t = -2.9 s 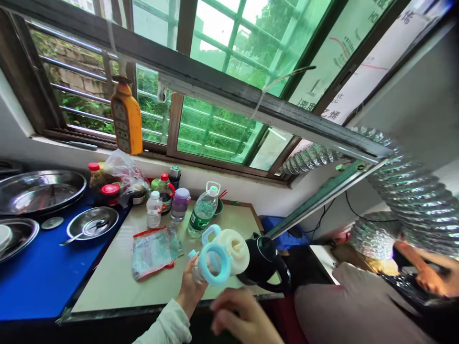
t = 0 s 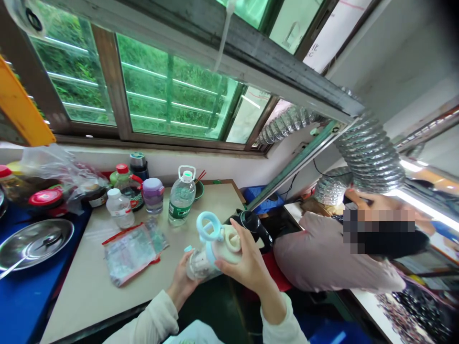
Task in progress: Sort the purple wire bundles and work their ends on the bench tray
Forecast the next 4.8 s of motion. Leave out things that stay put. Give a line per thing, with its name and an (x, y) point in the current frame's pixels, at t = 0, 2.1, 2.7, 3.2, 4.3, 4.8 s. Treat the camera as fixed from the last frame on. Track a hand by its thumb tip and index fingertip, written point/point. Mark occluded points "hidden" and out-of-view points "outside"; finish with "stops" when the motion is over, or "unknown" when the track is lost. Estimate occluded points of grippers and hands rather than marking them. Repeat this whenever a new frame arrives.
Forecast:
clear drinking bottle body: (202, 266) (201, 263) (201, 259) (200, 254) (208, 261) (211, 261)
cream straw lid with blue ring: (228, 244) (208, 243) (211, 242) (210, 241) (212, 241) (215, 243)
small light blue straw cap: (189, 250) (189, 247) (188, 245) (188, 245) (179, 226) (188, 249)
left hand: (197, 251)/(201, 252) (202, 260)/(195, 243) (204, 261)/(197, 243) (203, 261)/(196, 242) (193, 234)/(183, 234) (206, 257)/(196, 257)
right hand: (218, 267)/(233, 222) (211, 260)/(212, 222) (213, 259)/(227, 243) (227, 220)/(222, 218) (235, 238)/(233, 228) (200, 258)/(215, 235)

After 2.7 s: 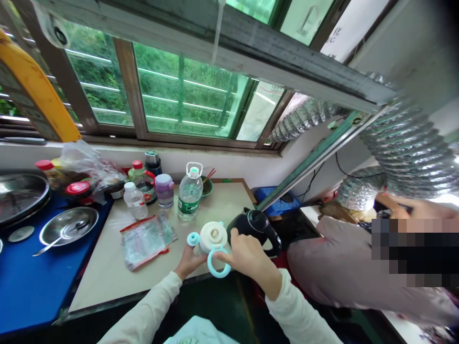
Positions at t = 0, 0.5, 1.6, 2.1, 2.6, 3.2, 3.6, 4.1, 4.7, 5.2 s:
clear drinking bottle body: (205, 253) (204, 249) (210, 254) (214, 255) (222, 265) (212, 243) stops
cream straw lid with blue ring: (214, 237) (213, 236) (215, 236) (217, 237) (217, 241) (215, 232) (207, 221) (199, 220) (191, 222) (188, 224)
small light blue straw cap: (193, 239) (193, 239) (183, 219) (190, 240) (213, 256) (209, 246) (189, 233) (180, 233) (173, 234) (172, 236)
black electric kettle: (250, 229) (250, 229) (250, 229) (250, 229) (250, 229) (250, 229) (248, 232) (250, 234) (260, 244) (261, 239)
left hand: (207, 255)/(201, 238) (207, 256)/(201, 237) (196, 227)/(188, 227) (207, 250)/(198, 249) (235, 258)/(227, 253) (230, 250)/(224, 247) (206, 239)/(205, 238) (198, 239)/(197, 241) (191, 240)/(193, 241) (190, 241)/(192, 242)
right hand: (214, 253)/(231, 239) (231, 217)/(226, 215) (239, 235)/(237, 225) (204, 252)/(220, 232) (234, 251)/(230, 245) (241, 244)/(238, 234) (274, 252)/(279, 242) (274, 244)/(277, 244) (276, 232)/(276, 229) (266, 222)/(264, 219)

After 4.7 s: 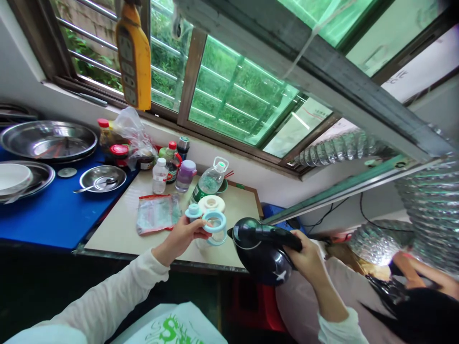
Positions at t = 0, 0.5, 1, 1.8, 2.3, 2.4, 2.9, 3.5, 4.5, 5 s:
black electric kettle: (263, 251) (262, 246) (263, 243) (266, 242) (266, 240) stops
right hand: (284, 244)/(285, 242) (279, 231)/(277, 227) (278, 226)/(275, 223) (277, 221)/(277, 220) (275, 218)/(275, 218) (275, 218)/(275, 217) (274, 215)/(275, 216) (272, 215)/(273, 216) (268, 214)/(269, 213) (269, 215)/(270, 213)

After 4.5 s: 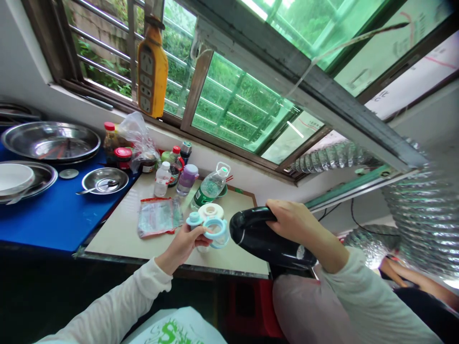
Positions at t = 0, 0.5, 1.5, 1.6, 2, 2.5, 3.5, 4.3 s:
clear drinking bottle body: (218, 238) (218, 238) (218, 238) (218, 238) (218, 238) (218, 238) (218, 238) (206, 243)
cream straw lid with blue ring: (211, 214) (212, 214) (218, 218) (220, 218) (221, 218) (223, 221) (222, 217) (221, 233)
small light blue straw cap: (194, 220) (195, 220) (201, 223) (202, 224) (204, 227) (208, 237) (200, 244) (201, 229)
black electric kettle: (270, 239) (270, 238) (254, 229) (252, 225) (242, 220) stops
left hand: (209, 227)/(208, 229) (210, 227)/(208, 229) (215, 232)/(212, 233) (215, 234)/(212, 236) (218, 235)/(216, 239) (225, 245)/(219, 247) (213, 253)/(213, 249) (212, 251)/(209, 224)
right hand: (271, 217)/(271, 216) (271, 218)/(272, 216) (281, 231)/(281, 230) (276, 230)/(276, 229) (262, 231)/(263, 231) (255, 236)/(256, 231) (230, 232)/(228, 227) (231, 247)/(229, 243)

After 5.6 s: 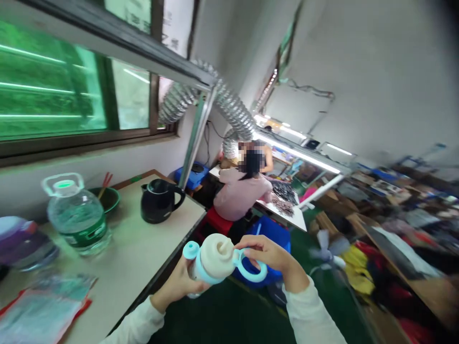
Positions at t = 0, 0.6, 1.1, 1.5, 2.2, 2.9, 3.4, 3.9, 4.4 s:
clear drinking bottle body: (198, 281) outside outside outside outside (458, 283) (423, 244) (379, 211) (354, 188)
cream straw lid with blue ring: (217, 256) outside outside outside outside outside (429, 240) (380, 207) (355, 185)
small light blue straw cap: (191, 250) outside outside outside (451, 305) (438, 266) (408, 234) (368, 205) (347, 184)
left hand: (208, 286)/(206, 248) outside outside outside outside outside/(446, 272) (427, 246)/(412, 237) (380, 211)/(369, 205) (356, 188)/(349, 185)
right hand: (244, 254)/(234, 253) outside outside outside outside outside (422, 225)/(417, 228) (388, 202)/(382, 203) (363, 186)/(357, 182)

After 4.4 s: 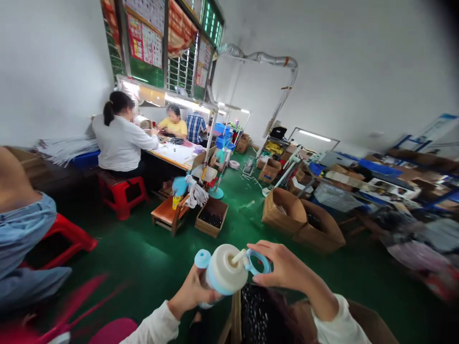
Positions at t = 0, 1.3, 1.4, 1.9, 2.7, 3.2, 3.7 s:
clear drinking bottle body: (209, 293) (269, 160) (270, 160) (265, 152) (256, 138) (252, 133) (249, 130)
cream straw lid with blue ring: (228, 269) (273, 160) (273, 158) (267, 150) (258, 137) (253, 133) (251, 130)
small light blue straw cap: (202, 258) (269, 156) (274, 152) (273, 139) (260, 133) (255, 128) (253, 125)
left hand: (220, 297)/(219, 259) (271, 161)/(272, 158) (272, 159)/(272, 157) (266, 150)/(265, 150) (258, 138)/(257, 137) (253, 133)/(252, 133) (251, 129)/(250, 130)
right hand: (254, 282)/(246, 247) (273, 154)/(266, 156) (277, 151)/(271, 153) (274, 140)/(273, 140) (260, 133)/(259, 133) (255, 127)/(254, 128) (253, 124)/(252, 126)

